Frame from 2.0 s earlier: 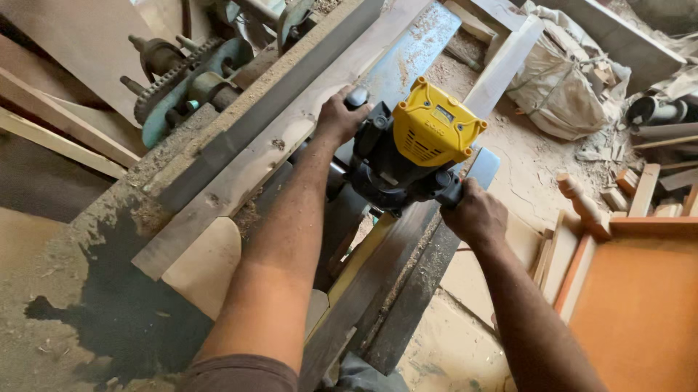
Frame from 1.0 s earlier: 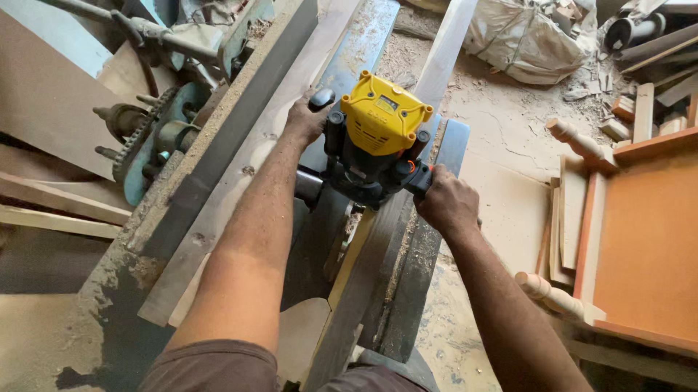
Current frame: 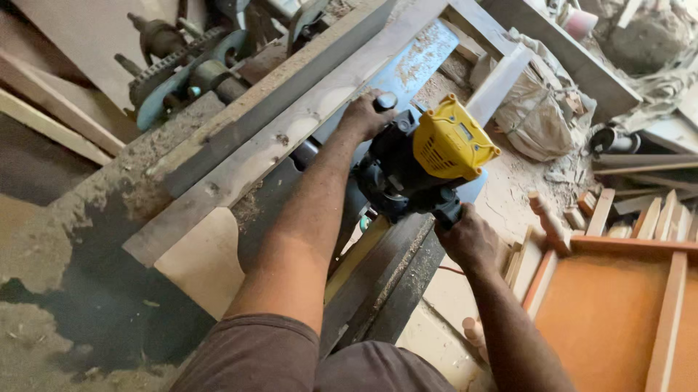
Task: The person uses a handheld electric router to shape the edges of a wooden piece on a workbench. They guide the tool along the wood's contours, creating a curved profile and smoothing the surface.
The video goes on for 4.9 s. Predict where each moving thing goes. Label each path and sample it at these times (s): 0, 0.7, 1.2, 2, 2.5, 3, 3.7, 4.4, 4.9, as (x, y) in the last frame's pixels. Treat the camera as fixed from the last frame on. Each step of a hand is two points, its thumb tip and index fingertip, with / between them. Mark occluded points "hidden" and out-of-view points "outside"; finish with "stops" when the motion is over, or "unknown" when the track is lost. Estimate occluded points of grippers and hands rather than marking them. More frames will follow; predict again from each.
yellow and black electric router: (428, 161) (430, 174) (424, 190) (412, 212) (415, 201) (400, 178) (362, 198) (324, 229) (311, 236)
wooden frame with curved end panel: (281, 139) (281, 139) (281, 139) (281, 139) (281, 139) (284, 158) (287, 154) (255, 174) (236, 185)
left hand: (393, 116)/(380, 96) (402, 132)/(384, 109) (390, 144)/(374, 126) (363, 172)/(343, 150) (331, 234)/(292, 203) (261, 352)/(215, 333) (239, 370)/(201, 340) (240, 375)/(202, 344) (241, 383)/(197, 349)
right hand: (437, 219)/(456, 213) (443, 239)/(465, 229) (442, 248)/(461, 237) (442, 260)/(453, 245) (443, 259)/(453, 235) (446, 248)/(452, 224) (425, 254)/(428, 230) (398, 274)/(393, 244) (392, 278)/(388, 249)

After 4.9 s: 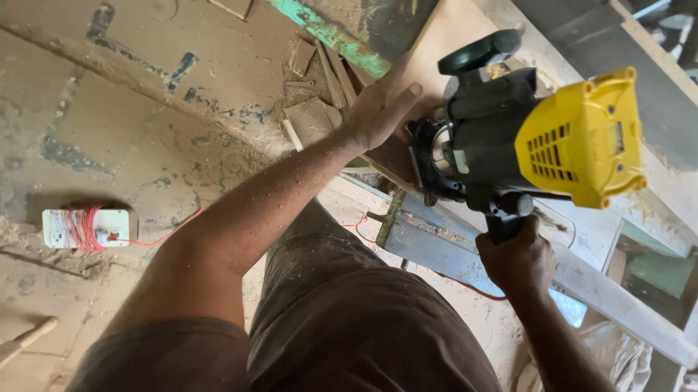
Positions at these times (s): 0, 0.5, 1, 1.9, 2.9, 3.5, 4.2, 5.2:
yellow and black electric router: (518, 139) (546, 195) (602, 250) (588, 217) (533, 159) (545, 144) (529, 84) (513, 118)
wooden frame with curved end panel: (542, 54) (572, 97) (572, 98) (573, 97) (558, 78) (507, 16) (602, 144) (547, 49)
left hand: (420, 89)/(406, 52) (402, 98)/(386, 83) (401, 98)/(385, 111) (403, 89)/(389, 120) (413, 82)/(390, 88) (429, 103)/(395, 59) (416, 104)/(387, 72) (397, 73)/(386, 91)
right hand: (489, 239)/(521, 226) (515, 272)/(544, 274) (546, 313)/(580, 312) (533, 293)/(559, 282) (497, 239)/(522, 214) (501, 215)/(530, 205) (493, 168)/(532, 147) (494, 205)/(533, 196)

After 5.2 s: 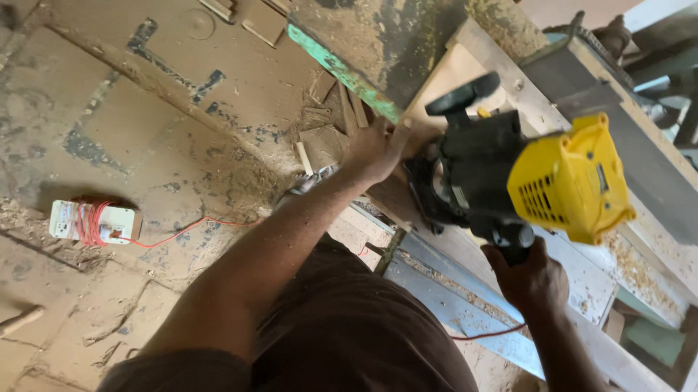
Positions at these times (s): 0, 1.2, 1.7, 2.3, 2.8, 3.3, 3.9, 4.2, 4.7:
yellow and black electric router: (510, 174) (509, 119) (511, 109) (519, 95) (511, 116) (482, 112) (489, 110) (596, 256) outside
wooden frame with curved end panel: (545, 114) (600, 190) (586, 176) (611, 180) (691, 94) (691, 94) (691, 94) (691, 94) (557, 141)
left hand: (405, 124)/(394, 137) (402, 126)/(390, 141) (410, 147)/(388, 129) (407, 155)/(386, 132) (431, 77)/(419, 25) (446, 55)/(453, 32) (464, 48)/(469, 29) (633, 138)/(676, 87) (393, 148)/(377, 140)
right hand: (487, 254)/(524, 250) (476, 192)/(525, 188) (486, 184)/(530, 182) (508, 170)/(550, 142) (502, 183)/(535, 169) (504, 177)/(544, 156) (514, 184)/(543, 163) (514, 261)/(548, 258) (491, 365)/(524, 383)

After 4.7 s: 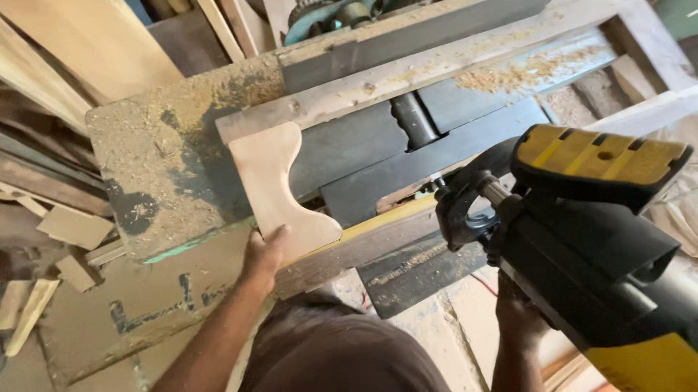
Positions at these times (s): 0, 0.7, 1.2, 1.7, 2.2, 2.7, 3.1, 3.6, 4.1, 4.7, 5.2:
yellow and black electric router: (589, 256) (555, 218) (512, 192) (527, 208) (498, 231) (478, 243) (456, 239) (430, 196) (423, 190) (414, 227) (376, 238)
wooden frame with curved end panel: (369, 87) (376, 106) stops
left hand: (287, 230)/(278, 231) (552, 137)/(569, 85) (491, 131)/(491, 116) (536, 142)/(531, 115) (500, 160)/(497, 134) (464, 167)/(466, 141) (446, 168)/(445, 138) (455, 161)/(454, 144) (449, 151)/(445, 134) (404, 156)/(394, 144) (369, 173)/(363, 161)
right hand: (508, 271)/(536, 261) (504, 266)/(543, 257) (491, 255)/(515, 261) (482, 270)/(516, 281) (462, 294)/(496, 295) (448, 313)/(482, 306) (444, 303)/(469, 302) (442, 282)/(452, 275) (450, 292)/(458, 287) (420, 295)/(442, 291) (394, 310)/(408, 310)

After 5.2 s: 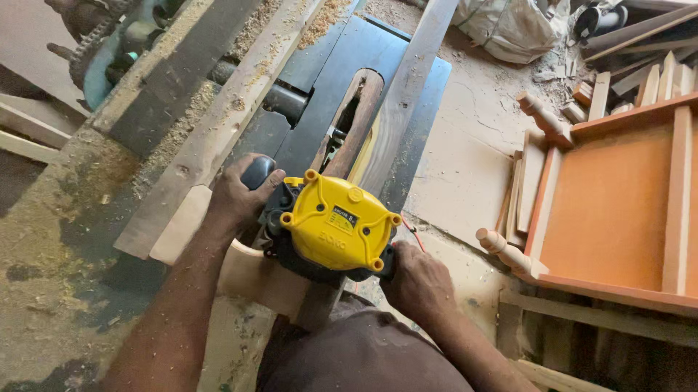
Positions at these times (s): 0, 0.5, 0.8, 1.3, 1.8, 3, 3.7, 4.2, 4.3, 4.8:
yellow and black electric router: (330, 225) (373, 161) (404, 111) (405, 132) (357, 217) (288, 200) (277, 216) (276, 174) (272, 179) (278, 167)
wooden frame with curved end panel: (237, 105) (237, 105) (237, 105) (237, 105) (237, 105) (213, 101) (226, 108) (212, 122) (210, 126) (188, 124)
left hand: (281, 178)/(268, 170) (311, 115)/(296, 107) (350, 64)/(334, 58) (348, 85)/(334, 82) (289, 165)/(271, 159) (107, 210)/(121, 184) (115, 227)/(117, 222) (119, 226)/(128, 221) (120, 227)/(129, 222) (194, 283)/(134, 217)
right hand: (388, 267)/(398, 258) (406, 207)/(422, 193) (427, 164)/(443, 143) (430, 193)/(441, 170) (391, 245)/(396, 223) (338, 229)/(337, 206) (315, 267)/(329, 223) (314, 247)/(336, 213) (308, 244)/(328, 210) (311, 242)/(334, 209)

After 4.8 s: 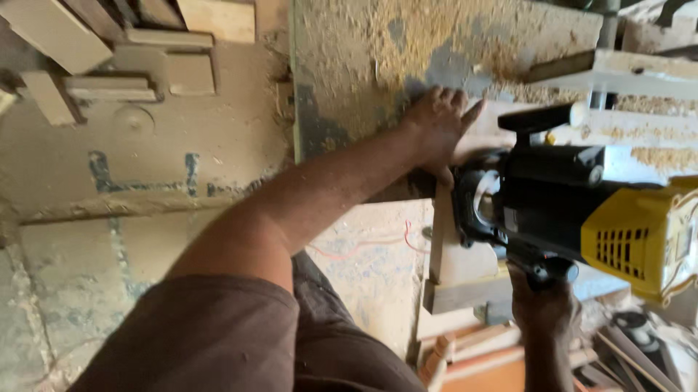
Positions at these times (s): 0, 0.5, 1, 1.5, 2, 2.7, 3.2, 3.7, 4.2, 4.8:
yellow and black electric router: (573, 212) (581, 200) (593, 194) (583, 174) (567, 212) (584, 157) (591, 139) (602, 164) (591, 174) (589, 178)
wooden frame with curved end panel: (605, 125) (622, 131) (638, 137) (632, 131) (607, 143) outside (674, 157) (665, 162) (681, 160) outside
left hand: (447, 194)/(488, 110) (461, 184)/(477, 98) (469, 181)/(465, 105) (475, 181)/(466, 110) (458, 208)/(467, 123) (470, 179)/(467, 118) (471, 159)/(461, 108) (475, 176)/(493, 141) (479, 173)/(476, 112) (600, 385)/(597, 341)
right hand: (513, 268)/(546, 272) (519, 259)/(565, 258) (532, 251)/(566, 244) (542, 238)/(578, 227) (524, 271)/(560, 267) (552, 235)/(591, 229) (562, 214)/(601, 199) (562, 243)/(592, 232) (546, 252)/(580, 250) (547, 252)/(580, 252)

